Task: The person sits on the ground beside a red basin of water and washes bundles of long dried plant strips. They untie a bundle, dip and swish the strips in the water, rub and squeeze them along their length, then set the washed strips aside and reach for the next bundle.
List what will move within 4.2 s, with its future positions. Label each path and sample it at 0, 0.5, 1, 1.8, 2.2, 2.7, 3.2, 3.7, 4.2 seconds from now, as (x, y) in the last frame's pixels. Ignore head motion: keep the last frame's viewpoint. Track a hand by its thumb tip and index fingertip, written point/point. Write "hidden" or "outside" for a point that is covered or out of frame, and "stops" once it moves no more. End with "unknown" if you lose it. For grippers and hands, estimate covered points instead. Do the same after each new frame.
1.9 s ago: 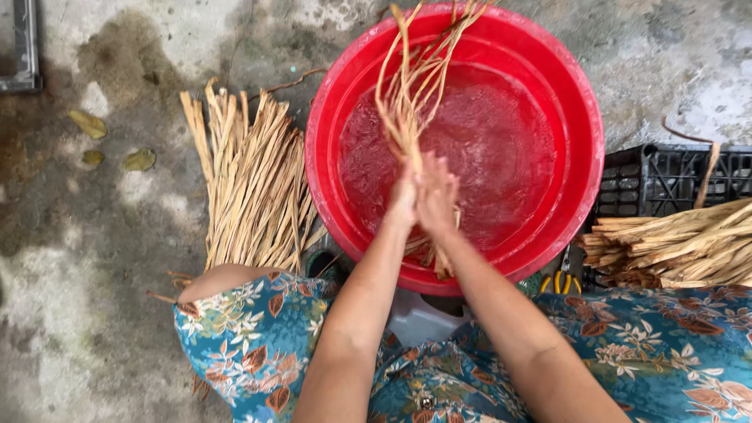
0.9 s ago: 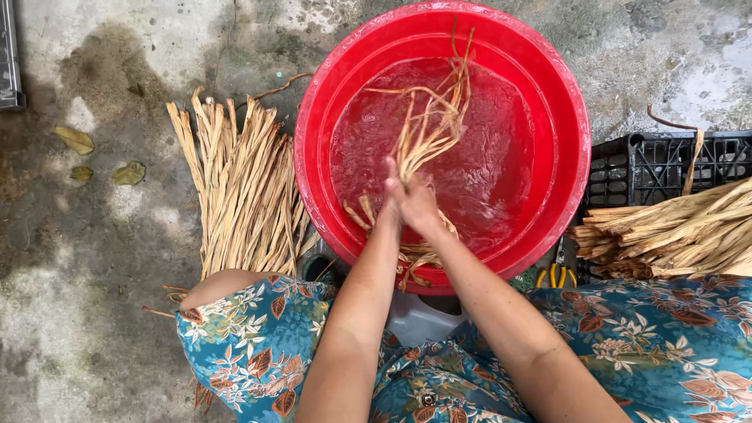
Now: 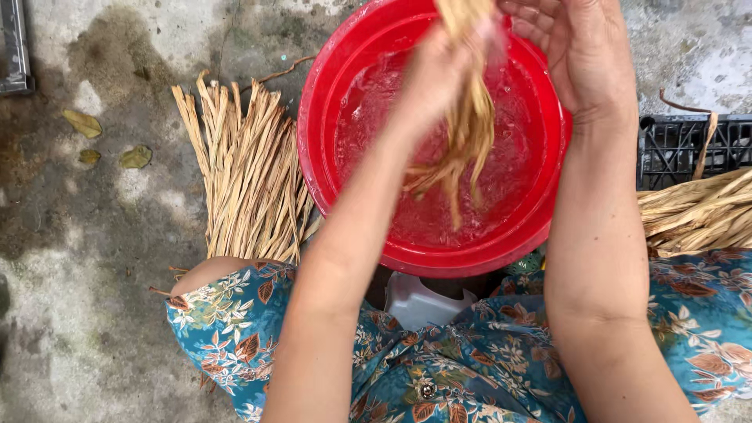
bundle of dried tan plant strips: (468, 100) (430, 66) (411, 108) (409, 129) (416, 121) (408, 122) (416, 108) (419, 114) (398, 156)
left hand: (476, 36)/(477, 64) (431, 153)/(400, 130) (419, 175)/(418, 172) (432, 207)/(427, 207) (437, 203)/(436, 195) (437, 218)/(435, 217) (448, 214)/(449, 201) (436, 182)/(425, 178) (420, 161)/(421, 162)
right hand: outside (448, 155)/(451, 132) (450, 128)/(465, 108) (425, 210)/(414, 203) (434, 203)/(424, 195) (427, 201)/(418, 193) (430, 183)/(427, 181) (419, 221)/(417, 222) (485, 229)/(492, 223)

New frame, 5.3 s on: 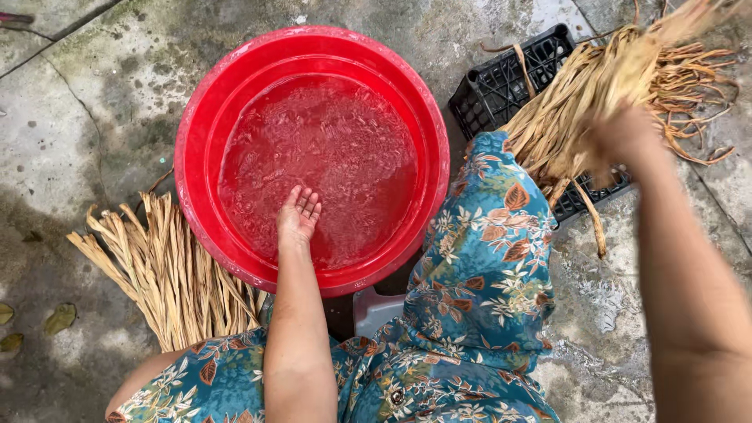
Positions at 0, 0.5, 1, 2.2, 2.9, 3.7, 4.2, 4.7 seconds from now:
bundle of dried tan plant strips: (629, 76) (599, 88) hidden hidden hidden hidden hidden hidden
bundle of dried tan plant strips: hidden hidden hidden (185, 307) (58, 323) (211, 175) (322, 76) (316, 124)
left hand: (294, 186)/(299, 182) (263, 170)/(270, 166) (62, 227)/(69, 224) (199, 332)/(185, 335) (87, 313)/(61, 308) (149, 290)/(136, 269) (103, 262)/(84, 238) (341, 194)/(330, 183)
right hand: (582, 104)/(636, 93) (560, 119)/(583, 146) (448, 101)/(457, 81) (426, 138)/(414, 114) (352, 159)/(322, 105) (299, 105)/(297, 95) (323, 74)/(331, 33) (343, 170)/(347, 158)

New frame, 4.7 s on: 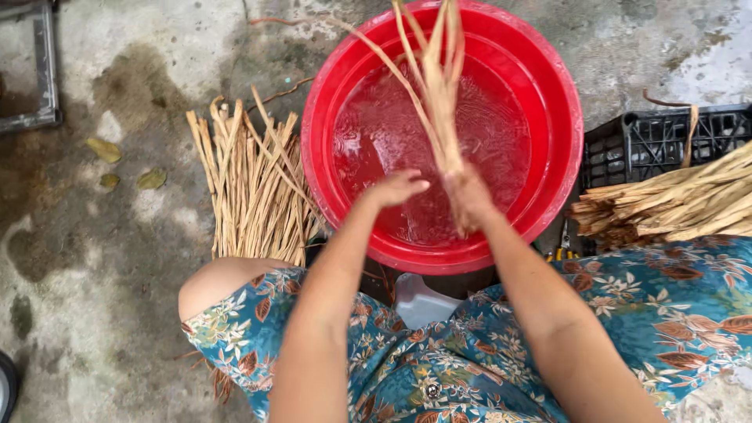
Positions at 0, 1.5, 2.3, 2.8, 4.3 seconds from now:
bundle of dried tan plant strips: (441, 112) (424, 131) (424, 139) (414, 142) (439, 145)
left hand: (431, 186)/(422, 170) (411, 168)/(434, 172) (422, 172)/(439, 176) (405, 170)/(421, 169) (445, 211)/(435, 209)
right hand: (445, 166)/(452, 155) (425, 182)/(419, 183) (434, 168)/(429, 169) (406, 184)/(409, 179) (441, 148)/(450, 147)

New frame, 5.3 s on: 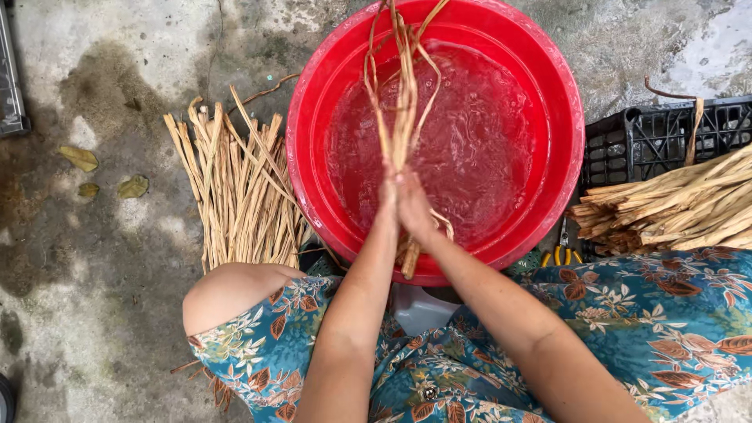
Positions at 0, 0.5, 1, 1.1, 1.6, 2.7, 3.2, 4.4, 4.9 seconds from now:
bundle of dried tan plant strips: (399, 147) (408, 160) (390, 151) (390, 148) (444, 172) (397, 175) (402, 175) (385, 214) (442, 141)
left hand: (392, 160)/(411, 154) (396, 155)/(407, 158) (381, 151)/(407, 150) (386, 155)/(410, 154) (461, 209)/(452, 211) (391, 159)/(409, 144) (402, 164)/(419, 157) (403, 160)/(428, 160) (381, 36)/(383, 33)
right hand: (402, 177)/(403, 162) (408, 173)/(405, 171) (395, 176)/(400, 158) (398, 173)/(405, 155) (443, 149)/(452, 145) (400, 163)/(406, 138) (402, 161)/(413, 142) (419, 163)/(416, 148) (548, 81)/(524, 81)

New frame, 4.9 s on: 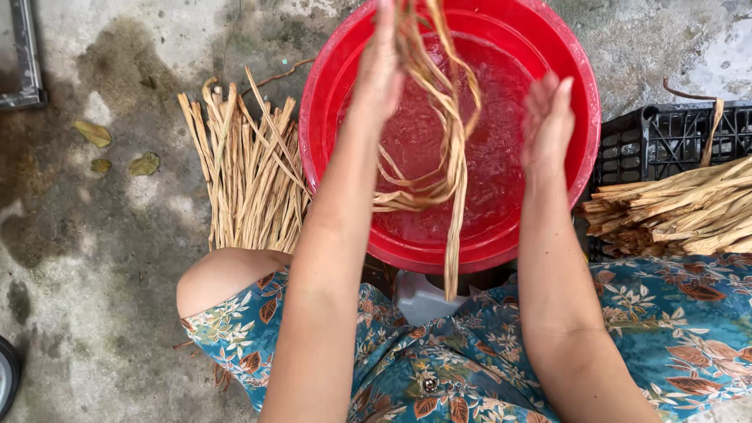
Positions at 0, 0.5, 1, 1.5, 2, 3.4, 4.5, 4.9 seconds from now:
bundle of dried tan plant strips: (454, 135) (444, 120) (440, 121) (441, 119) (434, 122) (435, 122) (412, 118) (436, 129)
left hand: (399, 24)/(400, 23) (432, 172)/(426, 183) (434, 147)/(453, 149) (430, 151)/(441, 149) (427, 189)/(430, 193) (427, 209)/(430, 206) (406, 153)/(417, 160) (416, 176)/(413, 173)
right hand: (565, 79)/(540, 78) (442, 153)/(459, 149) (444, 145)/(445, 144) (447, 144)/(435, 158) (433, 168)/(438, 163) (439, 193)/(433, 187) (408, 169)/(404, 159) (442, 181)/(441, 177)

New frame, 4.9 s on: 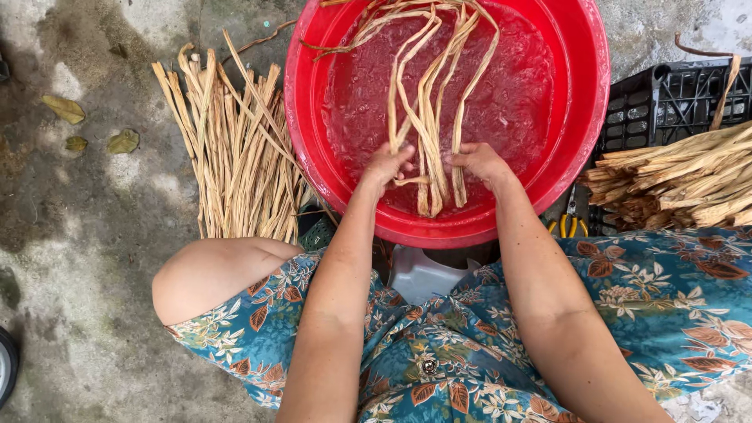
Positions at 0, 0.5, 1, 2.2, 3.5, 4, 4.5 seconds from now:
bundle of dried tan plant strips: (431, 94) (437, 91) (433, 93) (451, 57) outside outside hidden
left hand: (411, 146)/(407, 143) (427, 186)/(424, 181) (424, 181)/(420, 181) (420, 145)/(413, 142) (392, 87)/(395, 85) (386, 99)/(389, 93) (338, 62)/(339, 48)
right hand: (438, 151)/(437, 147) (437, 167)/(429, 160) (424, 171)/(422, 161) (451, 141)/(446, 142) outside (692, 173)/(739, 186) (656, 67)/(681, 48)

